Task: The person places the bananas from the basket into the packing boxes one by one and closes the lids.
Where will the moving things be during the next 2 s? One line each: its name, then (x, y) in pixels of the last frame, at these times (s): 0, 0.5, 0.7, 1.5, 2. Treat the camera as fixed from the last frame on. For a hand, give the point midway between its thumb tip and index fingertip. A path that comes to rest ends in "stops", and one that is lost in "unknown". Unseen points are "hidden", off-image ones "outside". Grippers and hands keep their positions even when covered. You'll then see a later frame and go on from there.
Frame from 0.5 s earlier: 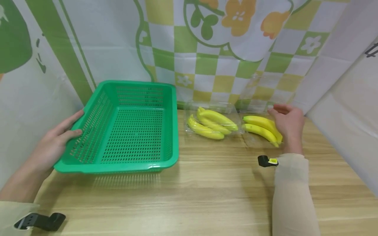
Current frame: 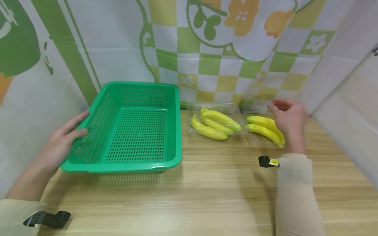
left hand: (85, 117) (77, 112) (82, 108) (152, 85) (199, 81)
right hand: (263, 102) (263, 106) (268, 107) (275, 103) (285, 91)

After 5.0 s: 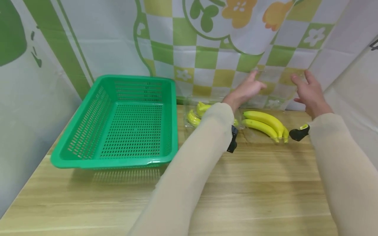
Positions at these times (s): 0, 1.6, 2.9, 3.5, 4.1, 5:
left hand: (255, 77) (259, 93) (257, 130) (259, 121) (251, 128) (252, 131)
right hand: (293, 73) (296, 93) (290, 118) (289, 121) (287, 124) (284, 128)

